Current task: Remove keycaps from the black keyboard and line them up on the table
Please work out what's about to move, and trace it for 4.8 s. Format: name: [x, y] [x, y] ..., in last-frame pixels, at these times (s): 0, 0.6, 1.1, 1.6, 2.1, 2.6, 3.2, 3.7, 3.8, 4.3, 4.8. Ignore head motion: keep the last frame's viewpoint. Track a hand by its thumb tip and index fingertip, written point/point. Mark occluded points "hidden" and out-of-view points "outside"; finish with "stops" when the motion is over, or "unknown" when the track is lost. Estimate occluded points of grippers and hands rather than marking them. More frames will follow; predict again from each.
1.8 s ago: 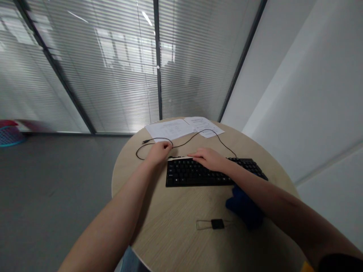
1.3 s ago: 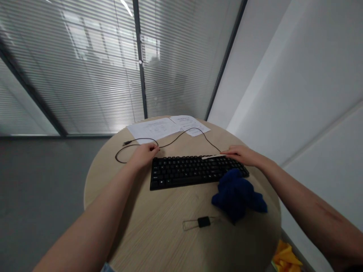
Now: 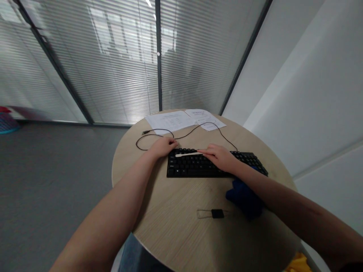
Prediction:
black keyboard: [214, 168] [214, 168] [214, 168] [214, 168] [214, 168] [214, 168] [214, 168] [214, 168] [216, 163] [217, 161] [220, 157]
thin cleaning brush: [193, 154] [203, 157] [243, 151] [211, 185] stops
blue cloth: [246, 199] [246, 199] [246, 199] [246, 199] [253, 197] [271, 202] [266, 215] stops
left hand: [178, 144]/[177, 147] [179, 144]/[178, 147] [185, 146]/[183, 148] [196, 154]/[194, 147] [194, 154]/[193, 146] [195, 154]/[193, 146] [192, 152]/[192, 145] [175, 136]/[175, 136] [175, 136]/[174, 136] [183, 134]/[182, 140] [175, 127]/[176, 133]
right hand: [204, 156]/[197, 155] [214, 161]/[206, 159] [251, 155]/[241, 154] [222, 183]/[221, 184] [242, 188]/[237, 175] [277, 197]/[264, 197] [258, 205]/[251, 199] [253, 144]/[250, 144] [252, 146]/[249, 150] [250, 149]/[249, 157] [254, 147]/[247, 149]

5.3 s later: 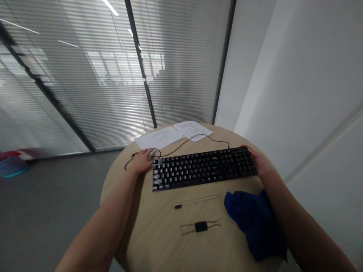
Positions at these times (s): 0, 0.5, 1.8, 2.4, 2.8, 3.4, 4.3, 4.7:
black keyboard: [204, 167] [205, 161] [207, 147] [205, 154] [205, 161] [206, 165] [203, 167] [206, 173]
black USB keyboard cable: [170, 153] [184, 143] [164, 166] [162, 174] [162, 186] [164, 191] [162, 188] [168, 186]
left hand: [155, 159]/[154, 151] [156, 161]/[159, 152] [153, 170]/[148, 170] [158, 171]/[141, 179] [161, 184]/[149, 192] [161, 184]/[160, 186] [149, 186]/[154, 186] [155, 176]/[158, 177]
right hand: [245, 149]/[240, 148] [247, 148]/[244, 146] [250, 146]/[247, 144] [246, 147]/[243, 145] [240, 151]/[238, 150] [240, 150]/[239, 152] [234, 153]/[233, 154] [200, 167]/[193, 160]

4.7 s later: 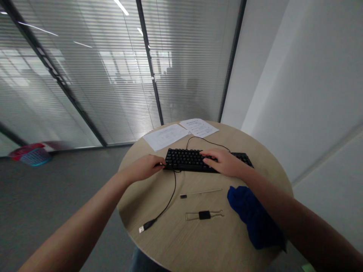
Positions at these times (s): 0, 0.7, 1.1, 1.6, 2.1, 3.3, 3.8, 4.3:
black keyboard: [204, 162] [204, 162] [204, 162] [204, 162] [204, 162] [212, 158] [213, 156] [218, 157]
black USB keyboard cable: [175, 178] [180, 170] [184, 171] [184, 163] [185, 177] [186, 178] [185, 176] [187, 170]
left hand: [163, 167]/[165, 169] [182, 148]/[181, 149] [174, 148]/[177, 148] [188, 171]/[180, 149] [180, 168]/[177, 148] [170, 142]/[169, 149] [170, 146]/[176, 151] [167, 145]/[175, 146]
right hand: [205, 161]/[199, 154] [173, 162]/[174, 158] [184, 151]/[183, 151] [185, 150]/[191, 152] [192, 155]/[197, 153] [193, 156]/[194, 150] [193, 154]/[195, 148] [198, 141]/[199, 138]

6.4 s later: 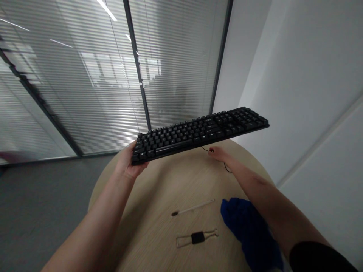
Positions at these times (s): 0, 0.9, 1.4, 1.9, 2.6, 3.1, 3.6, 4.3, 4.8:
black keyboard: [201, 132] [190, 156] hidden hidden [190, 167] stops
black USB keyboard cable: [226, 165] [225, 175] [228, 178] [210, 184] [217, 184] [204, 185] [201, 184] [198, 181] [198, 179]
left hand: [140, 141]/[145, 137] [147, 156]/[152, 154] unknown
right hand: [209, 153]/[210, 155] [200, 191]/[205, 192] [200, 194]/[203, 189] [215, 194]/[207, 177] [234, 197]/[223, 179] [209, 182]/[202, 177] [210, 193]/[201, 185] [206, 185]/[199, 184] [205, 182]/[204, 184]

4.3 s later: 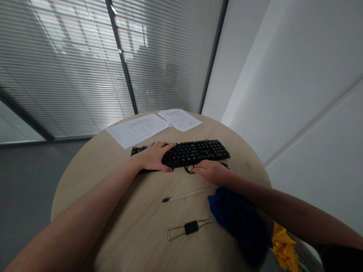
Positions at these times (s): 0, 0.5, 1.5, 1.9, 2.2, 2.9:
blue cloth: [242, 221] [242, 221] [240, 205] [240, 208] stops
black USB keyboard cable: [190, 169] [190, 167] [210, 177] [205, 177] [204, 175] [206, 170]
right hand: [199, 173]/[191, 171] [198, 170]/[196, 171] [241, 200]/[227, 190] [216, 185]/[212, 177] [212, 181]/[213, 175] [218, 174]/[219, 172]

